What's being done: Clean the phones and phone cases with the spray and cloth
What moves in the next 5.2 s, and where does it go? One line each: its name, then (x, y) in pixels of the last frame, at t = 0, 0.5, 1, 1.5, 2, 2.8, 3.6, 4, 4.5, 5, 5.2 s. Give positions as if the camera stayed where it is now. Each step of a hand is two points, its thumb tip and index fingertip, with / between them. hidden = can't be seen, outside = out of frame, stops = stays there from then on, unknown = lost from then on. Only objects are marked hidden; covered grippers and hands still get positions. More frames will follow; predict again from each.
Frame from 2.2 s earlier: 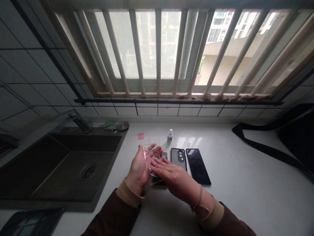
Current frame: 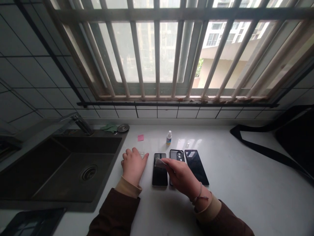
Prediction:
pink phone: (159, 170) (162, 165) (162, 165) (163, 163) (165, 161) (161, 156) (164, 162) (158, 156) (157, 154) (163, 162) (159, 162)
grey cleaning cloth: (160, 163) (174, 150) (172, 154) (172, 153) (186, 145) (152, 169) (170, 148) (157, 165) (169, 154) (173, 150) (169, 151)
left hand: (146, 153)/(136, 152) (167, 167)/(161, 157) (166, 168)/(159, 158) unknown
right hand: (166, 167)/(159, 163) (179, 150)/(175, 149) (176, 152)/(172, 153) (176, 150)/(172, 150) (189, 146)/(185, 142) (162, 173)/(149, 167) (174, 155)/(169, 145) (165, 168)/(152, 162) (176, 154)/(170, 149) (176, 156)/(168, 146) (175, 157)/(167, 148)

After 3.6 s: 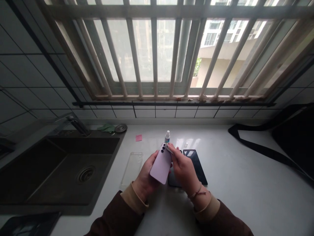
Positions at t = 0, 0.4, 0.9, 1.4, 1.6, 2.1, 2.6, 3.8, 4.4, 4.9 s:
pink phone: (161, 164) (155, 158) (154, 156) (159, 164) (156, 164) (151, 158) (153, 159) (162, 174) (156, 161) (145, 154)
grey cleaning cloth: (168, 148) (155, 166) (167, 154) (171, 151) (167, 151) (155, 169) (178, 148) (165, 154) (160, 159) (164, 158)
left hand: (160, 151)/(168, 151) (154, 149)/(161, 148) (151, 148)/(159, 146) (158, 151)/(168, 152) (156, 151)/(165, 151) (150, 149)/(160, 148) (151, 147)/(162, 149) (167, 157)/(170, 160) (152, 148)/(158, 146) (140, 146)/(143, 142)
right hand: (173, 156)/(167, 145) (163, 169)/(150, 163) (174, 155)/(168, 150) (174, 156)/(167, 146) (173, 158)/(165, 148) (163, 171)/(153, 166) (184, 149)/(178, 145) (171, 159)/(163, 151) (167, 165)/(158, 158) (167, 160)/(161, 154)

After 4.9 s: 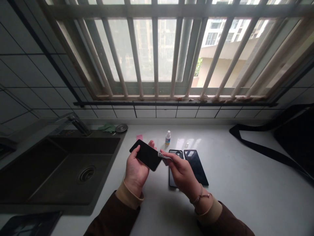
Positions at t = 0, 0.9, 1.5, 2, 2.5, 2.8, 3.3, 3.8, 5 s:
pink phone: (146, 155) (145, 157) (144, 156) (144, 156) (158, 177) (159, 179) (159, 172) (155, 162) (154, 164)
grey cleaning cloth: (165, 158) (154, 163) (163, 159) (155, 178) (175, 150) (166, 153) (161, 163) (156, 181) (152, 181)
left hand: (141, 146)/(143, 142) (137, 147)/(146, 151) (136, 147)/(144, 150) (132, 146)/(142, 152) (163, 155)/(175, 168) (164, 156)/(173, 171) (164, 158)/(167, 166) (149, 147)/(162, 154) (149, 150)/(161, 153)
right hand: (168, 161)/(161, 154) (162, 173)/(152, 161) (165, 161)/(160, 151) (162, 178)/(152, 166) (179, 150)/(174, 147) (169, 159)/(163, 151) (169, 165)/(158, 159) (160, 179)/(150, 179) (159, 182)/(147, 180)

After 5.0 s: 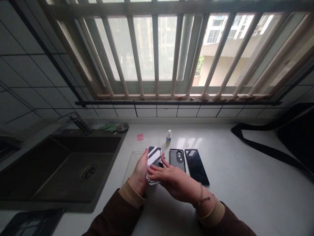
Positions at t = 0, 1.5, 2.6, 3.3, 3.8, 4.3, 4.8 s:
grey cleaning cloth: (153, 180) (160, 185) (157, 170) (166, 166) (165, 168) (165, 169) (164, 170)
left hand: (150, 149)/(162, 152) (148, 146)/(159, 150) (145, 147)/(156, 148) (148, 147)/(158, 150) unknown
right hand: (160, 181)/(147, 179) (163, 176)/(153, 177) (164, 173)/(154, 170) (167, 160)/(161, 157) (165, 164)/(161, 164) (166, 165)/(163, 165) (165, 166)/(161, 168)

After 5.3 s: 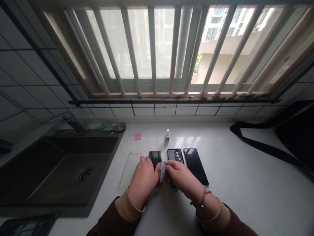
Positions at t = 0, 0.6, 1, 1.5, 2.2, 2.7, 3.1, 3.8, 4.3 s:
black phone case: (175, 161) (175, 169) (175, 171) (168, 174) (161, 175) (160, 173) (158, 173) (161, 180) (160, 182)
grey cleaning cloth: (163, 171) (176, 162) (175, 158) (169, 158) (170, 159) (168, 159) (166, 159) (173, 166) (173, 166)
left hand: (157, 164)/(153, 162) (159, 159)/(157, 155) (161, 157)/(161, 158) unknown
right hand: (165, 165)/(161, 171) (181, 158)/(179, 161) (179, 155)/(175, 156) (172, 152)/(166, 153) (170, 153)/(166, 155) (171, 154)/(171, 153) (172, 156)/(170, 156) (170, 154)/(169, 157) (171, 156)/(172, 163)

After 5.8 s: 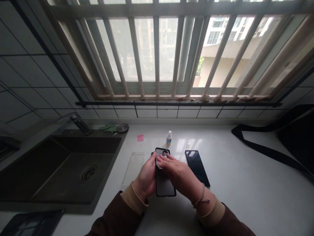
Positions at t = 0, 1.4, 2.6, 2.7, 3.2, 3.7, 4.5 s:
black phone case: (165, 172) (163, 173) (159, 171) (158, 169) (155, 167) (156, 166) (153, 165)
grey cleaning cloth: (160, 163) (161, 161) (154, 172) (153, 175) (155, 184) (170, 167) (159, 178)
left hand: (158, 150)/(172, 154) (159, 151)/(171, 155) (155, 150)/(168, 156) (153, 150)/(166, 156) (148, 148)/(161, 153) (149, 148)/(161, 153) (144, 147)/(157, 152)
right hand: (164, 168)/(155, 166) (166, 167)/(156, 164) (161, 175)/(151, 174) (160, 179)/(150, 179) (162, 184)/(153, 186) (172, 160)/(168, 164) (163, 176)/(157, 179)

